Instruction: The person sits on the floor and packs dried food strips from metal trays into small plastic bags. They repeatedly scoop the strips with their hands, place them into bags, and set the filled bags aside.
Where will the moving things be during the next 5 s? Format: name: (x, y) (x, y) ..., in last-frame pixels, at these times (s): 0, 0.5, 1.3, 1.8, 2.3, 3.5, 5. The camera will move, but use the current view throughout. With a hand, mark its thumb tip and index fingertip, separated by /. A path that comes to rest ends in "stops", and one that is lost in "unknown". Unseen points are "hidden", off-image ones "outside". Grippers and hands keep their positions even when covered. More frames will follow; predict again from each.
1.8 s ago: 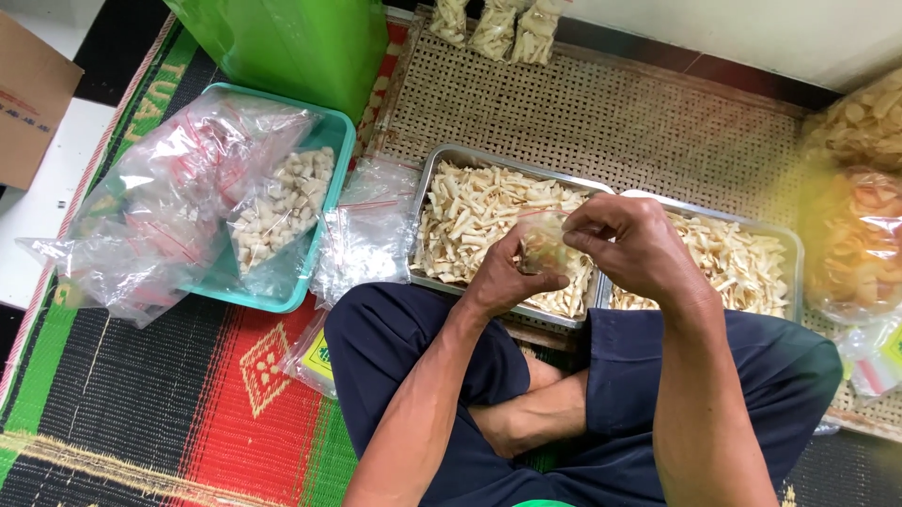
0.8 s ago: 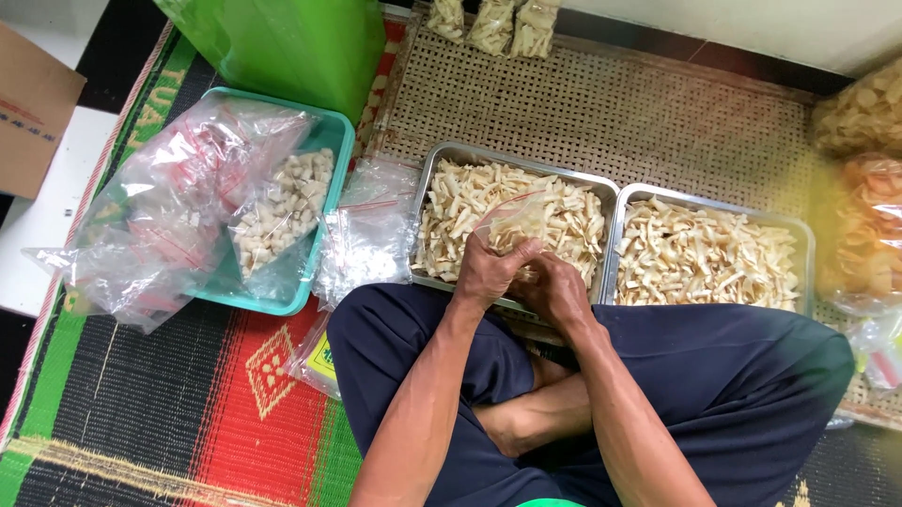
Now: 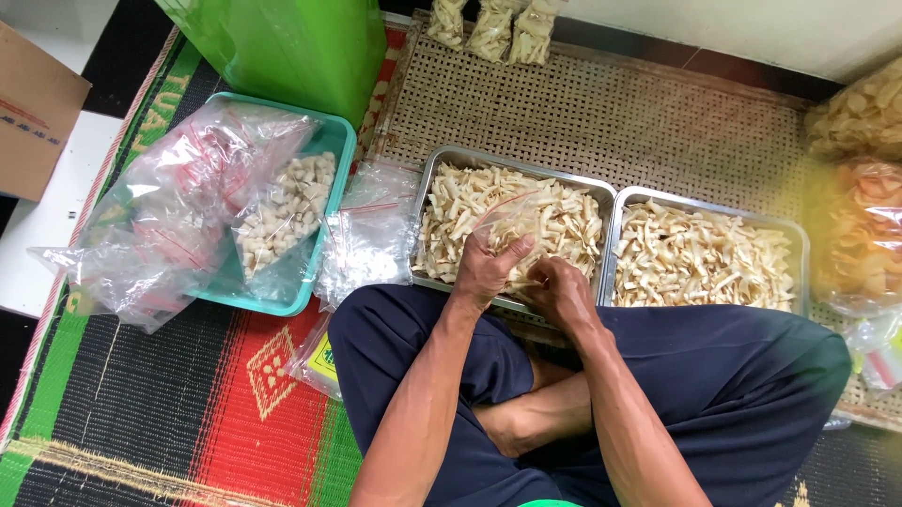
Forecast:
small clear zip bag of dried strips: (510, 227) (519, 232) (531, 242) (535, 249) (543, 250) (532, 228) (527, 233)
pinch of pale dried strips: hidden (575, 255) (548, 230) hidden hidden hidden hidden
left hand: (540, 238)/(526, 208) (546, 242)/(531, 222) (557, 261)/(543, 233) (561, 267)/(551, 239) (565, 283)/(560, 228) (545, 250)/(529, 222) (556, 258)/(542, 221)
right hand: (524, 290)/(529, 278) (569, 262)/(579, 259) (561, 230)/(554, 225) (543, 231)/(536, 232) (566, 234)/(554, 232) (555, 300)/(554, 274) (593, 225)/(602, 210)

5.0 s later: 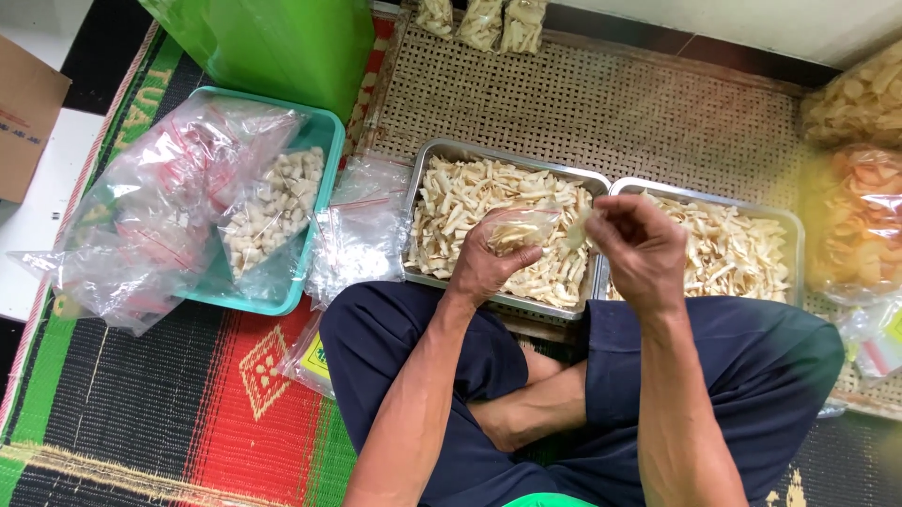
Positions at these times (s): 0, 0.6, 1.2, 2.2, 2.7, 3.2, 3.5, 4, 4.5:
small clear zip bag of dried strips: (520, 230) (522, 236) (530, 234) (527, 247) (524, 239) (548, 246) (563, 242) (601, 247) (608, 228)
pale dried food strip: (578, 230) (547, 211) (542, 215) hidden hidden hidden hidden hidden hidden
left hand: (550, 254)/(536, 216) (545, 252)/(530, 227) (537, 249)/(538, 228) (558, 270)/(541, 221) (554, 265)/(535, 210) (559, 276)/(549, 224) (573, 275)/(556, 240) (610, 278)/(596, 235) (612, 251)/(597, 209)
right hand: (588, 220)/(596, 205) (548, 202)/(551, 194) (545, 206)/(539, 201) (533, 234)/(527, 234) (535, 240)/(544, 238) (588, 246)/(577, 245) (606, 243)/(594, 239) (661, 211)/(655, 238) (653, 225)/(648, 229)

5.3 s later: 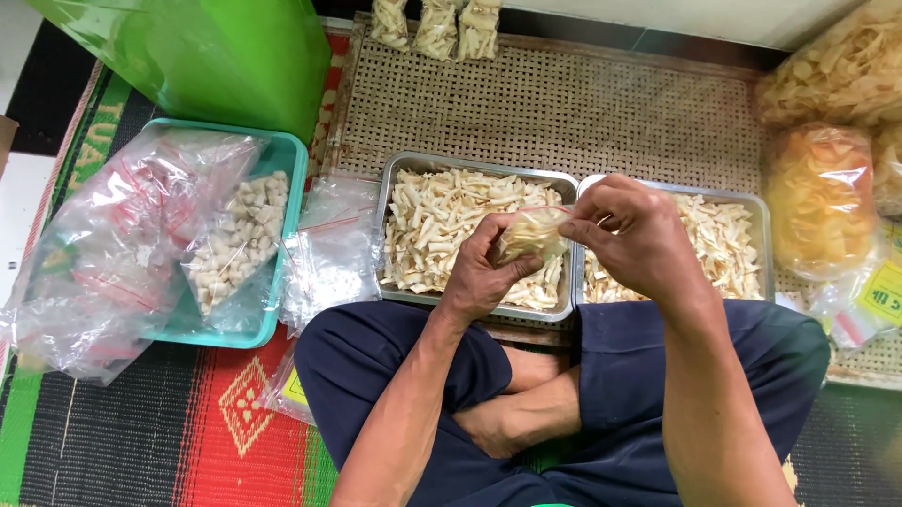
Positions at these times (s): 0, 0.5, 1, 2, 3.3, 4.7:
small clear zip bag of dried strips: (534, 235) (533, 235) (535, 237) (515, 260) (508, 255) (604, 262)
left hand: (547, 259)/(533, 221) (539, 254)/(524, 227) (533, 243)/(531, 218) (495, 229)/(513, 227) (475, 222)/(488, 240) (605, 236)/(602, 233)
right hand: (564, 226)/(573, 222) (573, 219)/(570, 226) (560, 236)/(572, 238) (527, 235)/(541, 227) (540, 238)/(542, 229) (604, 232)/(608, 236)

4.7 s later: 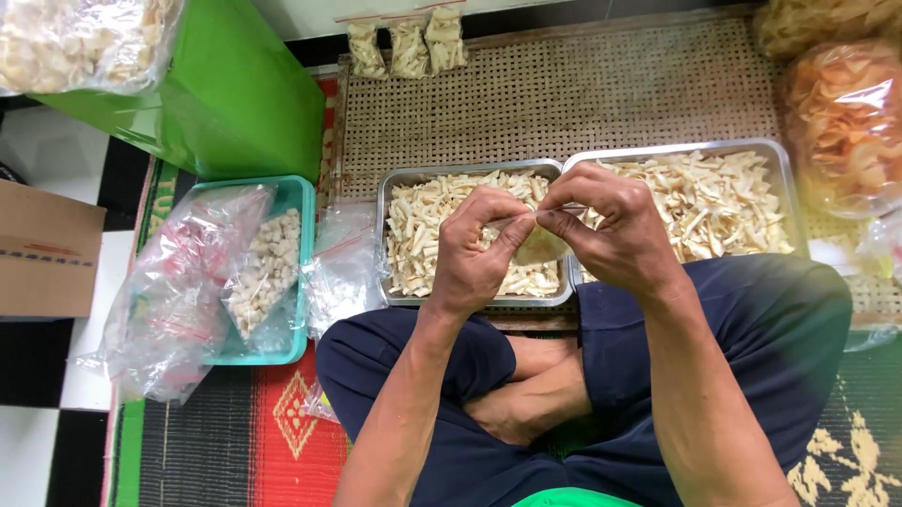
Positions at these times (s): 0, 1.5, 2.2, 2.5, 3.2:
small clear zip bag of dried strips: (540, 239) (492, 25) (482, 34) stops
left hand: (533, 215)/(529, 212) (420, 169)/(413, 158) (410, 175)/(404, 166) (403, 203)/(400, 202) (406, 267)/(407, 254)
right hand: (534, 211)/(536, 214) (496, 40)/(513, 32) (494, 45)/(514, 29) (532, 136)/(533, 109) (527, 261)/(530, 265)

